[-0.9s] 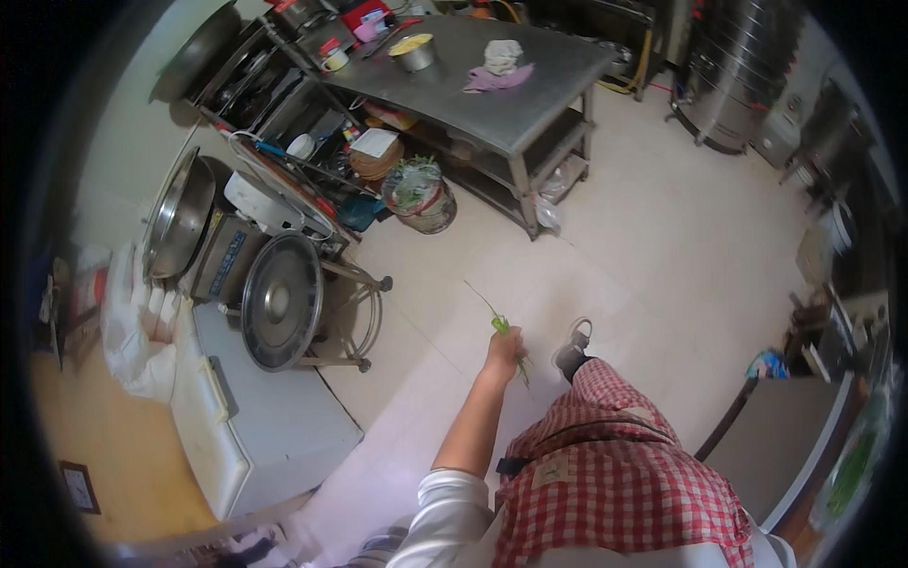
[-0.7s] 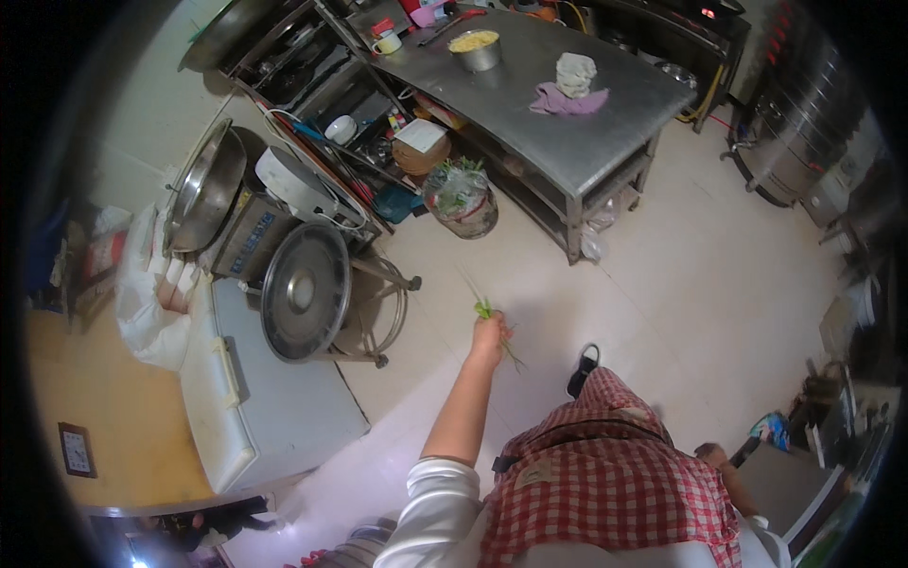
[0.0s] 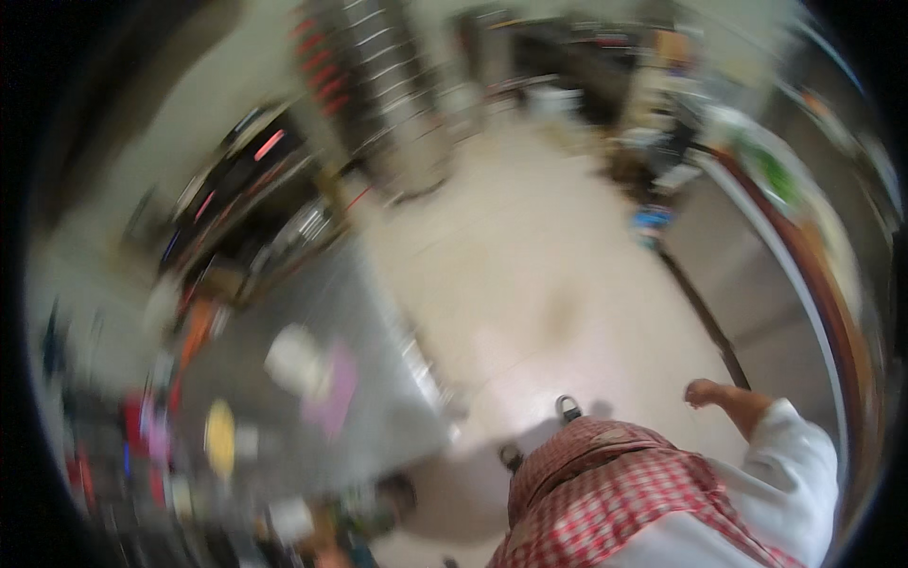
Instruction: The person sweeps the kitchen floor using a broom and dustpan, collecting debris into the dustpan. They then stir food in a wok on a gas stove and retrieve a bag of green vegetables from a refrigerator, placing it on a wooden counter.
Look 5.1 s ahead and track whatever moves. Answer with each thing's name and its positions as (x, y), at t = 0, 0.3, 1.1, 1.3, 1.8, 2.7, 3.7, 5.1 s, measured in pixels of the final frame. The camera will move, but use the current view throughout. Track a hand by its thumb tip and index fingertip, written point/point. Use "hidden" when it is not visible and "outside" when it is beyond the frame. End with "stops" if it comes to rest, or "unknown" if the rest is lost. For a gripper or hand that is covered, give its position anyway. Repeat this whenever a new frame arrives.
large bunch of green chives: (772, 173) (772, 173) (772, 173) (772, 173) (770, 179) (783, 149) (797, 136) (773, 143)
clear plastic bag with white label: (766, 170) (766, 170) (766, 170) (766, 170) (762, 170) (789, 141) (804, 128) (793, 126)
red tie string: hidden hidden (745, 169) (745, 169) (750, 182) (797, 158) (813, 148) hidden
left hand: (331, 521)/(325, 536) (459, 432)/(454, 429) (645, 284)/(638, 282) (677, 216)/(671, 204) (729, 153)/(716, 151) (759, 111)/(760, 117) (780, 89)/(776, 93) (728, 134)/(733, 145)
right hand: (684, 403)/(686, 406) (650, 459)/(648, 466) (764, 317)/(757, 316) (783, 257)/(777, 257) (791, 221)/(783, 227) (821, 181)/(814, 184) (828, 167)/(826, 175) (818, 113)/(813, 113)

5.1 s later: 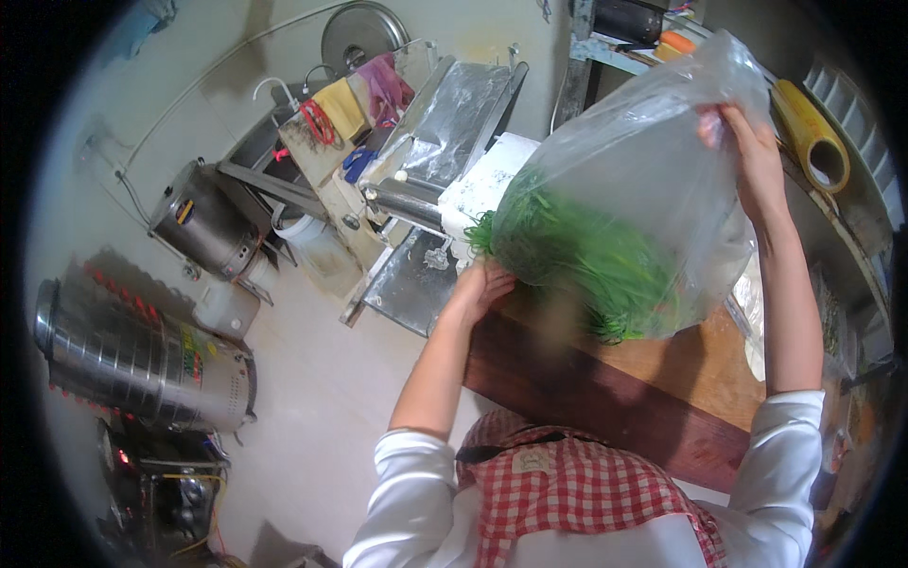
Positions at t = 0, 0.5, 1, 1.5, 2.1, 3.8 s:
large bunch of green chives: (579, 258) (586, 266) (566, 274) (570, 274) (562, 272) (555, 273)
clear plastic bag with white label: (631, 199) (637, 214) (630, 214) (736, 205) (760, 402) hidden
left hand: (478, 251)/(498, 263) (500, 237)/(509, 242) (475, 221)/(473, 206) (589, 288)/(584, 246) (577, 336)/(618, 305) (543, 351)/(553, 329)
right hand: (725, 105)/(701, 110) (749, 147)/(737, 154) (728, 133)/(714, 148) (846, 196)/(836, 186) (813, 468)/(806, 462) (815, 59)/(814, 47)

